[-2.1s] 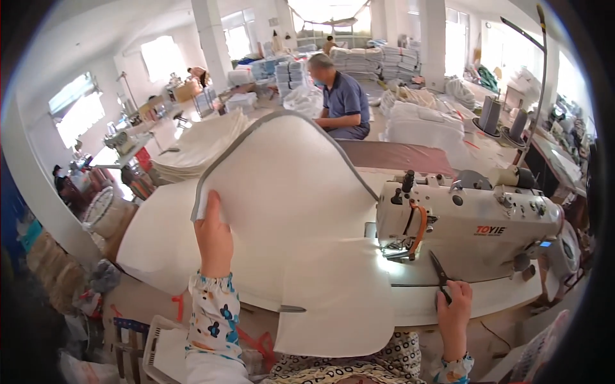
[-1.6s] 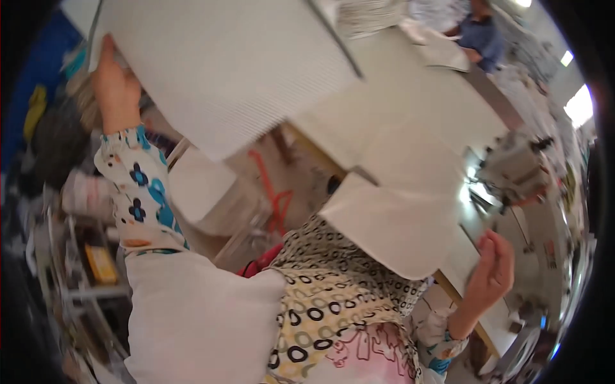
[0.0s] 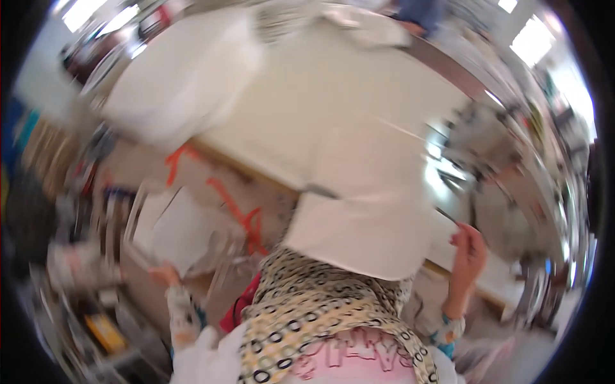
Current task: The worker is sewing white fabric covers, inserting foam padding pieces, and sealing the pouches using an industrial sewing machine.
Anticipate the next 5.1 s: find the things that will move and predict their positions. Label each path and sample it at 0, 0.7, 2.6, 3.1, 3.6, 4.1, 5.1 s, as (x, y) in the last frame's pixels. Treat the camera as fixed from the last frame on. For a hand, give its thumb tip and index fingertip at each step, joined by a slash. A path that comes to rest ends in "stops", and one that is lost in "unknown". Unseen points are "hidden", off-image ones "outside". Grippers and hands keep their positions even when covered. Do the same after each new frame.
white satin cover with gray tab: (365, 202) (363, 168) (375, 144) (374, 132) (378, 112) (371, 109) (358, 113)
left hand: (163, 261)/(153, 267) (417, 202)/(420, 178) (400, 203)/(417, 197) (388, 193)/(411, 196) (386, 171)/(410, 175) (392, 176)/(417, 179) (392, 180)/(413, 177)
right hand: (462, 232)/(459, 224) (408, 234)/(413, 223) (419, 218)/(417, 209) (429, 201)/(425, 185) (430, 200)/(426, 178) (424, 204)/(423, 187) (424, 199)/(422, 177)

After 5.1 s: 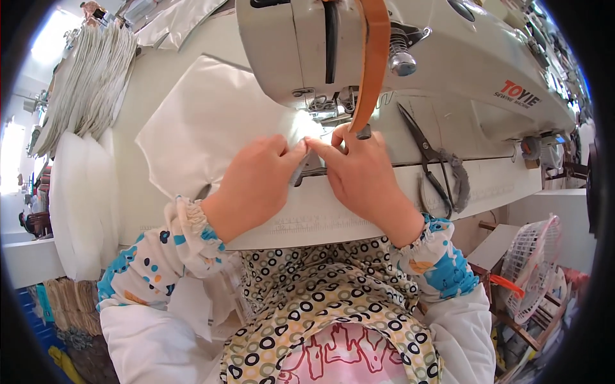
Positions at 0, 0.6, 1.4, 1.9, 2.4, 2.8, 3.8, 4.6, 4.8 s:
white satin cover with gray tab: (207, 125) (212, 135) (221, 152) (225, 147) (220, 140) (238, 140) (223, 123) (223, 76) (221, 76)
left hand: (277, 171)/(303, 148) (285, 159)/(301, 135) (299, 164)/(302, 153) (300, 165)/(308, 149) (301, 164)/(308, 149) (298, 192)/(313, 182) (294, 190)/(311, 179) (287, 135)/(304, 123) (286, 133)/(304, 122)
right hand: (338, 159)/(314, 139) (324, 167)/(313, 146) (321, 222)/(317, 208) (339, 219)/(325, 205) (340, 211)/(323, 195) (340, 209)/(325, 199) (338, 191)/(325, 183) (354, 147)/(350, 129) (374, 125)/(382, 119)

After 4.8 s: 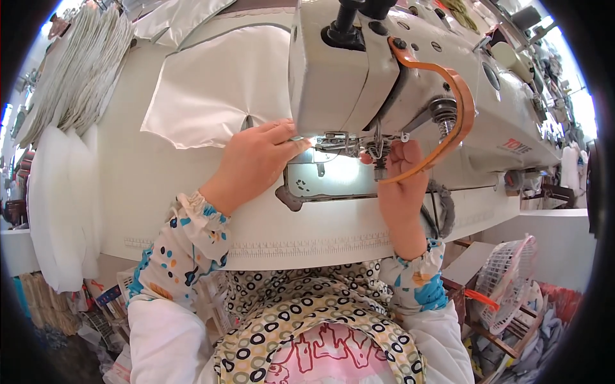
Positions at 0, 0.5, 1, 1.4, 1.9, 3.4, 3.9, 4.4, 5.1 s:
white satin cover with gray tab: (226, 86) (228, 85) (213, 79) (236, 60) (229, 77) stops
black scissors: (430, 204) (430, 204) (430, 204) (430, 204) (430, 204) (430, 204) (430, 204) (430, 204) (409, 201)
white foam padding sheet: hidden hidden (52, 217) (54, 215) (124, 203) hidden hidden hidden hidden
untrimmed white fabric cover: hidden hidden hidden hidden hidden (242, 255) (245, 247) (251, 247) (261, 266)
left hand: (285, 152)/(303, 143) (289, 150)/(307, 142) (254, 144)/(262, 125) (54, 227)/(48, 232) (168, 206)/(167, 205) (263, 164)/(256, 157) (276, 157)/(267, 155) (282, 159)/(271, 158) (308, 197)/(305, 193)
right hand: (374, 154)/(381, 148) (390, 151)/(393, 143) (285, 187)/(286, 177) (259, 141)/(258, 120) (229, 223)/(215, 213) (289, 264)/(280, 246) (295, 195)/(296, 164) (299, 194)/(300, 165) (409, 226)/(419, 201)

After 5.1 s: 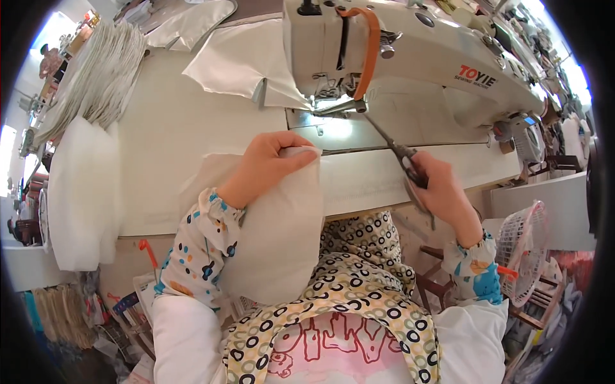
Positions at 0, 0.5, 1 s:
black scissors: (404, 156) (362, 167) (384, 170)
right hand: (409, 183)/(414, 160) (374, 212)/(382, 162) (372, 196)/(379, 183)

